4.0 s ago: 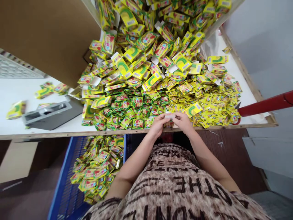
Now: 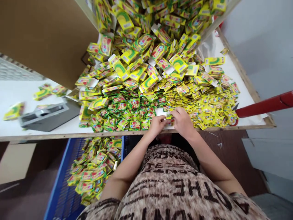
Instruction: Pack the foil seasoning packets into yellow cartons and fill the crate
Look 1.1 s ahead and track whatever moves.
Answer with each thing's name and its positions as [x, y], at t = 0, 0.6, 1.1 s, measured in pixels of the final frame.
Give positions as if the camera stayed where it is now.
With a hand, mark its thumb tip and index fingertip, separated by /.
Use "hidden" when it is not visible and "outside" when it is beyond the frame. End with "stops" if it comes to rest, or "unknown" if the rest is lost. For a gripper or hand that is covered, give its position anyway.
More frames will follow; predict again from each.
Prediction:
right hand: [174, 118]/[168, 115] [168, 119]/[168, 122] [171, 118]/[169, 120]

